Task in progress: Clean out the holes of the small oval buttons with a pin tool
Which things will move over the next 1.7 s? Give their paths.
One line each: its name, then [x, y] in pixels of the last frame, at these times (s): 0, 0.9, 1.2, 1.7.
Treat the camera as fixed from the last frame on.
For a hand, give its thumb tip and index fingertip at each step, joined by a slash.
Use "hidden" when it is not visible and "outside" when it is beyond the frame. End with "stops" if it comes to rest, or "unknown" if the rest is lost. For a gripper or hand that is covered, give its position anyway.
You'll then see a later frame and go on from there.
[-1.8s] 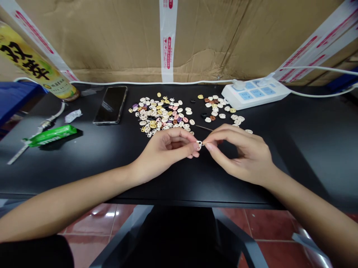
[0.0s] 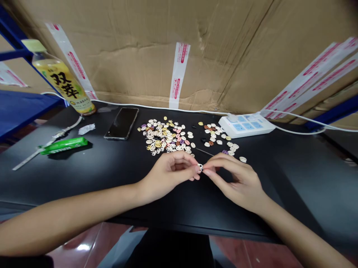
small white oval button: [200, 168] [204, 177] [203, 179] [203, 174]
left hand: [206, 172]/[200, 170] [210, 181]/[204, 178] [208, 184]/[198, 182] [207, 176]/[198, 177]
right hand: [207, 173]/[203, 171] [209, 183]/[205, 179] [207, 184]/[204, 182] [208, 179]/[204, 177]

